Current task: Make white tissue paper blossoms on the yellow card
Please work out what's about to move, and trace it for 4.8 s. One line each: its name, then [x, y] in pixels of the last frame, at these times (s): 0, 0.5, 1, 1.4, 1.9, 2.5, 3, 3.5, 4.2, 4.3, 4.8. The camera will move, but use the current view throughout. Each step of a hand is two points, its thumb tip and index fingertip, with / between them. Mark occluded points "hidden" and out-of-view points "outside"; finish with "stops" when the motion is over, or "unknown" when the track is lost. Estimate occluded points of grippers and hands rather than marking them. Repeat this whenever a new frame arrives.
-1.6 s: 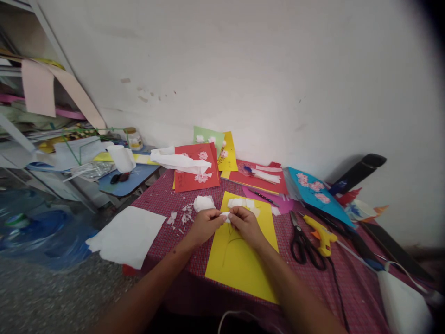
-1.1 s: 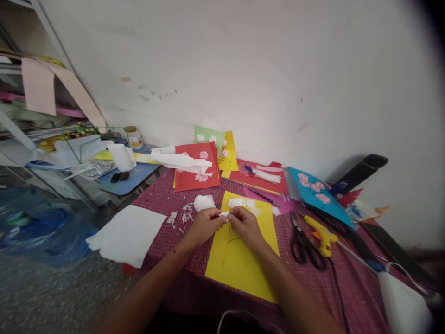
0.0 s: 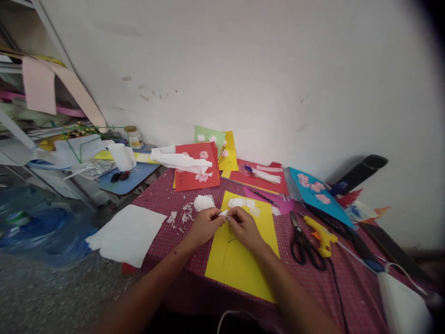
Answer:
small stack of white tissue squares: [224, 214] [224, 214] [221, 222] [216, 214] [195, 216] [220, 219] stops
left hand: [225, 217]/[225, 222] [225, 218]/[223, 224] [224, 213]/[224, 221] [214, 209]/[217, 215] [195, 211]/[200, 214] [219, 216]/[222, 219] [221, 219]/[224, 220] stops
right hand: [229, 218]/[228, 219] [229, 219]/[228, 219] [228, 222]/[227, 225] [235, 212]/[235, 214] [217, 200]/[217, 199] [225, 221]/[224, 221] stops

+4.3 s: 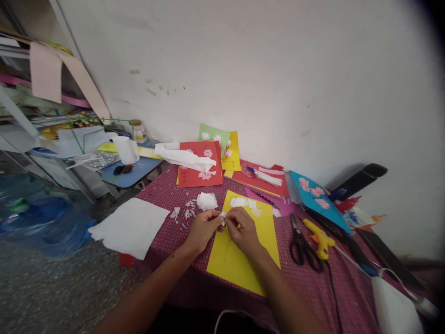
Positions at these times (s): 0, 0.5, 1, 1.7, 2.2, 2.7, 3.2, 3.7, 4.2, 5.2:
left hand: [225, 217]/[225, 219] [224, 217]/[225, 219] [223, 215]/[224, 219] [221, 212]/[222, 218] [222, 213]/[224, 219] [221, 213]/[223, 218] [219, 211]/[221, 216] [217, 210]/[219, 214] [217, 211]/[218, 209] [219, 213]/[219, 218]

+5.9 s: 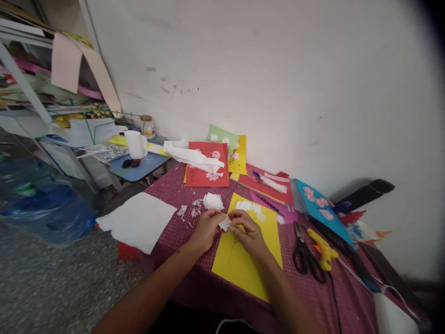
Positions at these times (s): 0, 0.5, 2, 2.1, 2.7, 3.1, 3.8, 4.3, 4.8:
thin white tissue square: hidden hidden hidden [227, 229] [224, 199] hidden hidden hidden hidden
left hand: [227, 215]/[226, 219] [227, 215]/[225, 219] [226, 214]/[225, 218] [226, 214]/[225, 218] [230, 219]/[229, 224] [227, 215]/[227, 220] [224, 220]/[226, 215] [229, 221]/[228, 213] [233, 222]/[231, 217]
right hand: [232, 227]/[231, 229] [233, 227]/[232, 229] [231, 232]/[227, 231] [231, 235]/[228, 234] [226, 201]/[228, 204] [234, 213]/[233, 218] [234, 199]/[232, 207] [240, 218]/[237, 218] [238, 224]/[237, 224]

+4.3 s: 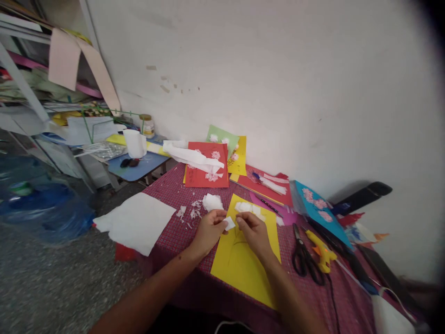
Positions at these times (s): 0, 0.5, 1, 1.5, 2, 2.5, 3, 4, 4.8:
left hand: [229, 222]/[229, 215] [233, 224]/[231, 219] [233, 225]/[233, 224] [234, 225]/[232, 224] [233, 225]/[233, 224] [232, 225]/[233, 226] [232, 225]/[233, 224] stops
right hand: [240, 219]/[237, 220] [239, 226]/[237, 226] [238, 226]/[237, 227] [239, 225]/[237, 228] [240, 225]/[236, 227] [238, 227]/[237, 228] stops

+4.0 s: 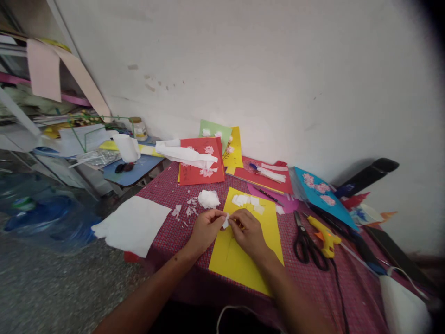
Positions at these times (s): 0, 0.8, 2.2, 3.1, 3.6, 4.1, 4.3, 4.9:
small stack of white tissue squares: [225, 222] [226, 220] [226, 219] [223, 216] [221, 213] [229, 224] [229, 225] [226, 220]
thin white tissue square: hidden hidden hidden hidden [230, 214] [227, 199] [215, 197] hidden
left hand: [225, 218]/[228, 217] [225, 216]/[227, 216] [224, 220]/[227, 214] [222, 213]/[222, 210] [220, 212]/[219, 210] [226, 221]/[229, 220] [227, 223]/[229, 221] [223, 219]/[228, 217]
right hand: [233, 221]/[231, 222] [233, 222]/[231, 221] [233, 222]/[232, 220] [232, 224]/[230, 226] [236, 217]/[239, 219] [231, 200]/[232, 199] [220, 199]/[218, 197] [230, 220]/[229, 221]

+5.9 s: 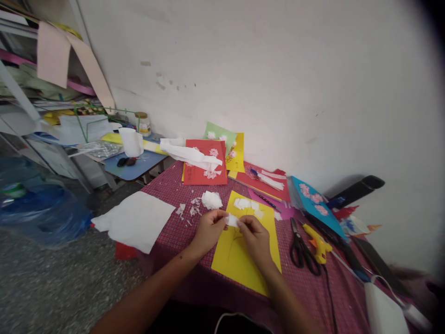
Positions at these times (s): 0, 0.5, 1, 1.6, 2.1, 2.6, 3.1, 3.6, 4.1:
thin white tissue square: [234, 221] [226, 199] hidden hidden hidden hidden hidden hidden hidden
left hand: [228, 219]/[230, 216] [229, 223]/[233, 222] [230, 222]/[231, 218] [231, 221]/[234, 223] stops
right hand: [240, 222]/[240, 224] [230, 199]/[231, 201] [240, 213]/[237, 214] [237, 223]/[236, 224] [237, 224]/[236, 226] [238, 224]/[236, 222] [238, 224]/[235, 225] stops

